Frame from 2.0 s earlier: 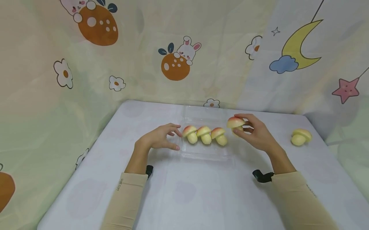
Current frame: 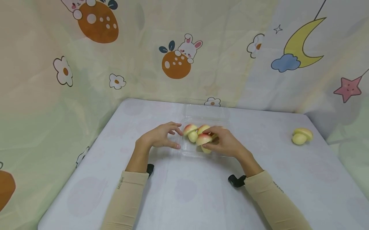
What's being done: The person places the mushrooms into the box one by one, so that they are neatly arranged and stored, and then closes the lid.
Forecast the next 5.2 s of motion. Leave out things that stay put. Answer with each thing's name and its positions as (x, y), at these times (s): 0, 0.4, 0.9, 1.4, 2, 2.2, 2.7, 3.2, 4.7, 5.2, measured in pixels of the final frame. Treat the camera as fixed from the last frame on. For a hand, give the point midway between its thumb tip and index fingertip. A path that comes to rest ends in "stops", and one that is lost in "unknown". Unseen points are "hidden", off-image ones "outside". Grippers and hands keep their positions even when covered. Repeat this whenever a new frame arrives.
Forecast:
right hand: (204, 142) (202, 143) (201, 144) (205, 141) (218, 134) (225, 130) (243, 129) (260, 128) (301, 128) (300, 133)

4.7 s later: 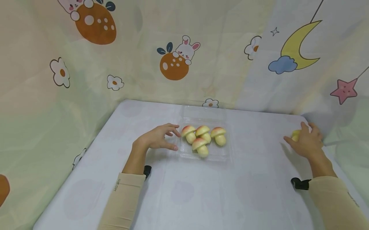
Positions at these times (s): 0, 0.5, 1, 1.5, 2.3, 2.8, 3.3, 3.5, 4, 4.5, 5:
yellow toy mushroom with orange-tinted cap: (296, 135) (295, 137) (292, 139) (285, 135) (260, 127) (243, 127) (230, 130) (227, 132) (221, 138) (218, 143) (215, 146)
right hand: (298, 129) (297, 134) (293, 136) (287, 132) (262, 123) (244, 124) (232, 128) (228, 129) (221, 137) (218, 142) (214, 144)

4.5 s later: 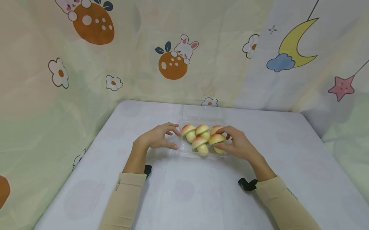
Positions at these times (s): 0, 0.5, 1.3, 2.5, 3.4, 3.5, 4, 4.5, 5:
left hand: (180, 143) (180, 143) (180, 143) (180, 124) (186, 110) (185, 105) (181, 92) (176, 120) (178, 140)
right hand: (217, 141) (214, 143) (212, 143) (224, 119) (227, 106) (229, 104) (242, 95) (246, 125) (237, 146)

